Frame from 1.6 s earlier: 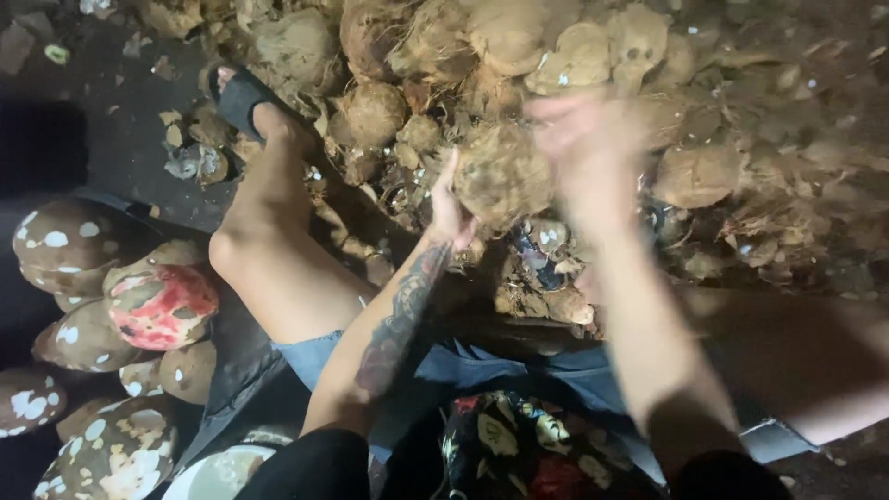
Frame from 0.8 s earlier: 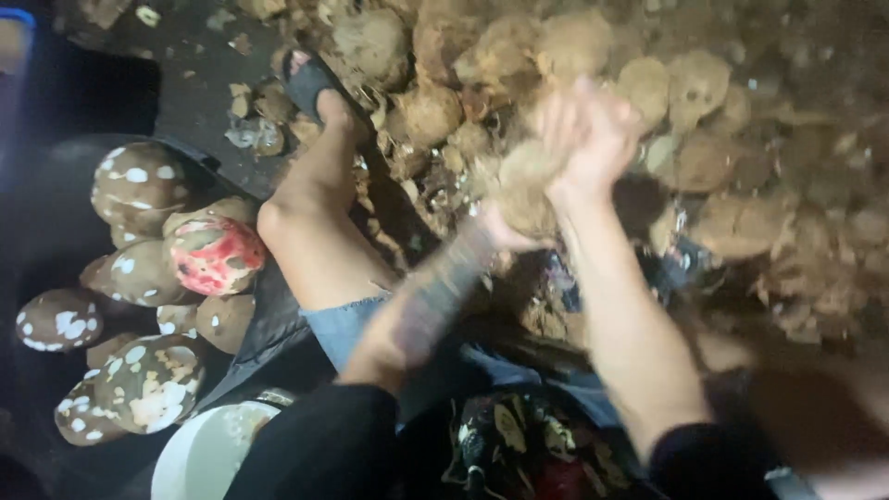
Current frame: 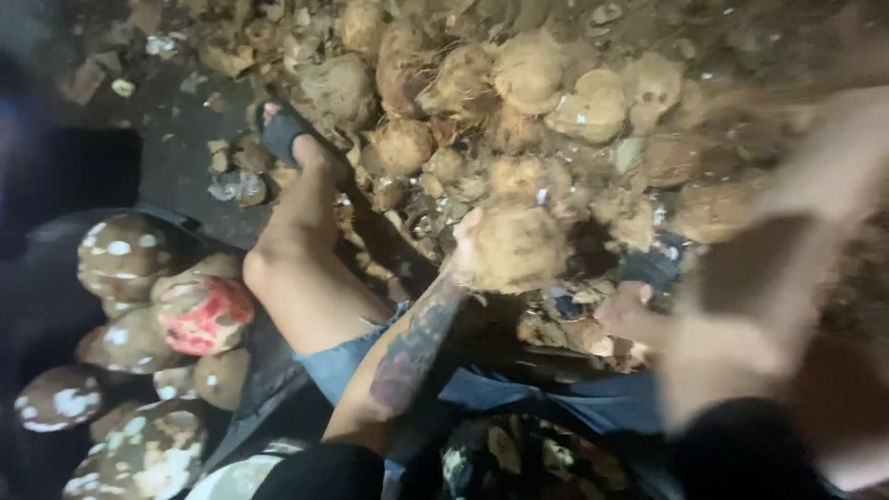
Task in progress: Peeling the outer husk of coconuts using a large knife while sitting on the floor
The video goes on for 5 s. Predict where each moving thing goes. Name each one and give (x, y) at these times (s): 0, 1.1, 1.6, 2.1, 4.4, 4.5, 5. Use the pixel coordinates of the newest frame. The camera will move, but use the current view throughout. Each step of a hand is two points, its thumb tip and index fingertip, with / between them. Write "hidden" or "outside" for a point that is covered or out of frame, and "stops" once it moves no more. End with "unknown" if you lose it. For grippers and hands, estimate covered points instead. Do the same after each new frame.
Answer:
brown coconut: (514, 247) (524, 225) (577, 243) (523, 231) (448, 220) (464, 229) (464, 182)
large curved knife: (560, 294) (560, 294) (560, 294) (560, 294) (560, 294) (540, 227) (531, 241)
left hand: (512, 209)/(553, 203) (493, 184)/(524, 202) (529, 214)/(567, 215) (483, 198)/(523, 206) (339, 217)/(344, 183) (425, 201)/(443, 206) (415, 157)/(452, 154)
right hand: (740, 162)/(784, 147) (523, 227)/(525, 208) (680, 143)/(681, 145) (771, 156)/(773, 121) (590, 227)/(589, 225) (535, 283)/(545, 264) (548, 280)/(552, 271)

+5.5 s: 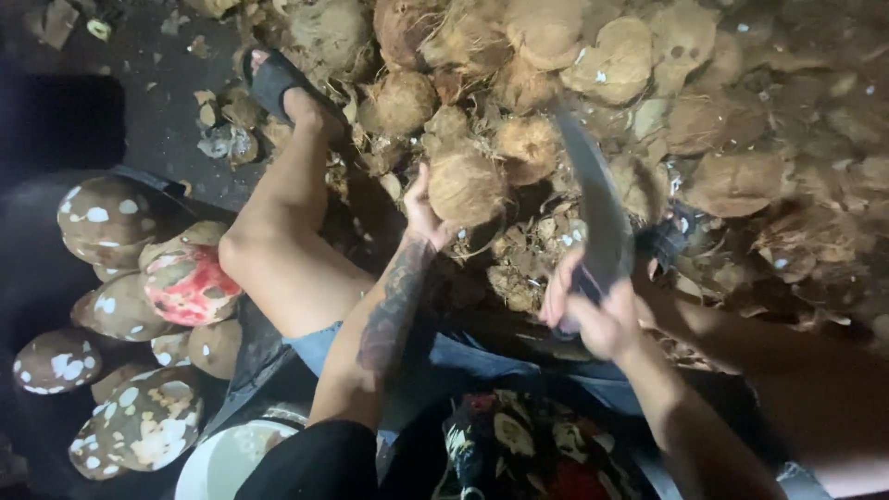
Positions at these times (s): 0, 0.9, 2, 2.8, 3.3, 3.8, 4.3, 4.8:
brown coconut: (467, 189) (476, 200) (471, 207) (467, 212) (467, 207) (464, 194) (473, 200) (470, 202)
large curved knife: (597, 215) (539, 258) (549, 266) (550, 239) (545, 223) (525, 233) (518, 231) (638, 191)
left hand: (418, 164)/(454, 162) (449, 162)/(472, 167) (442, 175)/(464, 179) (451, 170)/(463, 184) (442, 171)/(462, 175) (433, 163)/(457, 169) (441, 171)/(458, 175) (434, 160)/(467, 165)
right hand: (560, 296)/(561, 290) (523, 290)/(529, 321) (529, 293)/(531, 317) (519, 308)/(520, 312) (525, 294)/(528, 292) (519, 298)/(528, 304) (511, 286)/(515, 293) (538, 288)/(546, 279)

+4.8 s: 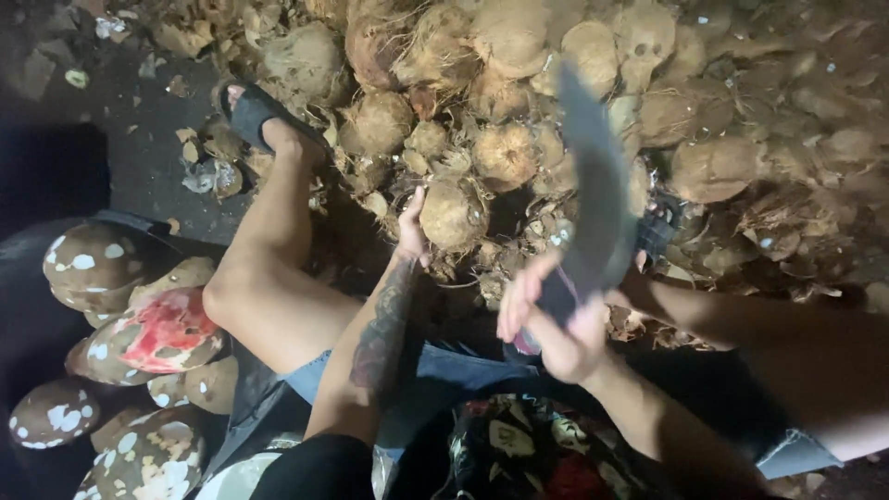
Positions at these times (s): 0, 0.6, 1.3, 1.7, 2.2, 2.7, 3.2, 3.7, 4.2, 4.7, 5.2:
brown coconut: (453, 214) (442, 209) (446, 210) (446, 221) (437, 209) (433, 201) (462, 209) (449, 220) (443, 212) (450, 205) (445, 212)
large curved knife: (593, 194) (588, 229) (552, 252) (603, 220) (567, 212) (538, 241) (537, 240) (517, 262) (508, 261) (627, 257) (707, 269)
left hand: (412, 177)/(447, 178) (408, 173)/(433, 172) (414, 182)/(446, 183) (411, 184)/(441, 189) (407, 189)/(429, 190) (410, 181)/(436, 183) (425, 184)/(445, 186) (414, 180)/(445, 181) (414, 168)/(445, 168) (419, 179)/(426, 179) (416, 186)/(435, 184)
right hand: (519, 295)/(526, 286) (521, 301)/(530, 302) (518, 295)/(532, 303) (533, 288)/(531, 286) (532, 289)/(533, 288) (527, 297)/(530, 303) (519, 294)/(532, 338) (523, 300)/(520, 304) (514, 296)/(520, 285) (534, 300)/(549, 296) (536, 297)/(541, 305)

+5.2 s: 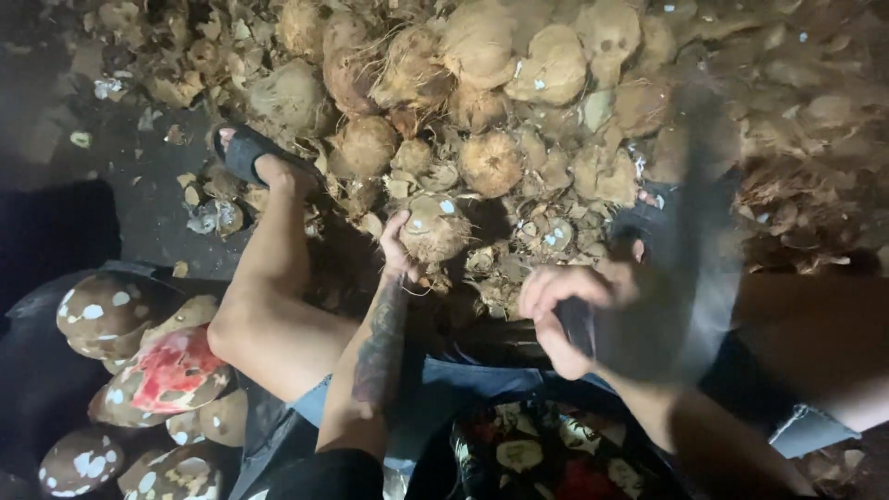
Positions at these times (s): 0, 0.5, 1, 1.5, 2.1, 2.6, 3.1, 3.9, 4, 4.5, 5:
brown coconut: (436, 229) (436, 226) (429, 219) (435, 219) (419, 216) (429, 219) (432, 211) (432, 237) (432, 222) (432, 219) (439, 223)
large curved knife: (681, 257) (512, 244) (513, 239) (516, 280) (528, 295) (476, 246) (597, 257) (521, 265) (520, 225) (507, 254) (487, 255)
left hand: (404, 208)/(423, 202) (410, 207)/(421, 203) (376, 203)/(413, 199) (401, 198)/(428, 199) (382, 205)/(415, 186) (399, 206)/(421, 204) (401, 205)/(421, 201) (396, 192)/(428, 187) (397, 195)/(430, 189) (382, 201)/(412, 188) (409, 199)/(436, 203)
right hand: (520, 303)/(526, 311) (506, 298)/(517, 293) (517, 292)/(524, 299) (513, 306)/(515, 315) (508, 302)/(512, 317) (508, 309)/(516, 310) (518, 307)/(519, 301) (530, 311)/(530, 309) (524, 300)/(534, 313) (503, 307)/(516, 323) (493, 299)/(503, 318)

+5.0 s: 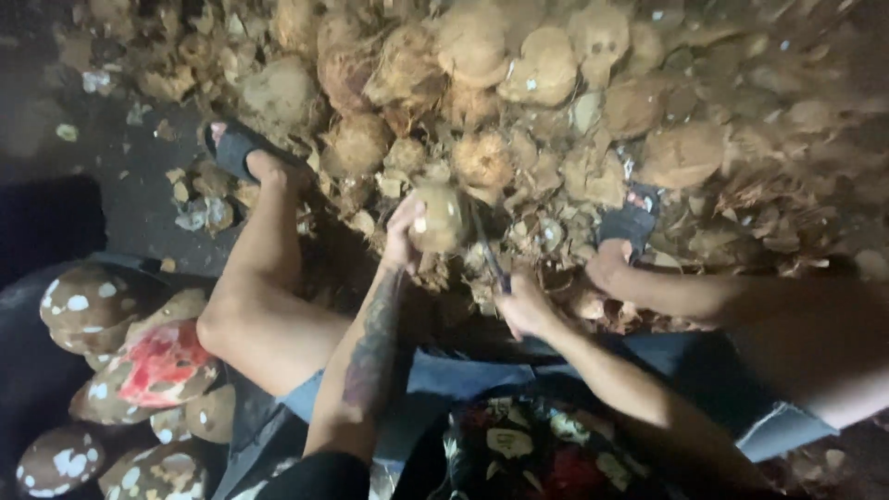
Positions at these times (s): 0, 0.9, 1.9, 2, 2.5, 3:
brown coconut: (440, 217) (432, 205) (439, 219) (432, 207) (420, 208) (430, 207)
large curved knife: (488, 250) (488, 245) (527, 186) (637, 138) (519, 219) (521, 265)
left hand: (411, 191)/(437, 197) (395, 194)/(425, 191) (396, 197)/(427, 192) (391, 199)/(422, 190) (384, 192)/(411, 186) (390, 188)/(418, 185)
right hand: (492, 293)/(501, 313) (472, 289)/(483, 305) (487, 266)/(490, 264) (519, 260)/(528, 257) (518, 304)/(521, 310) (520, 300)/(523, 314)

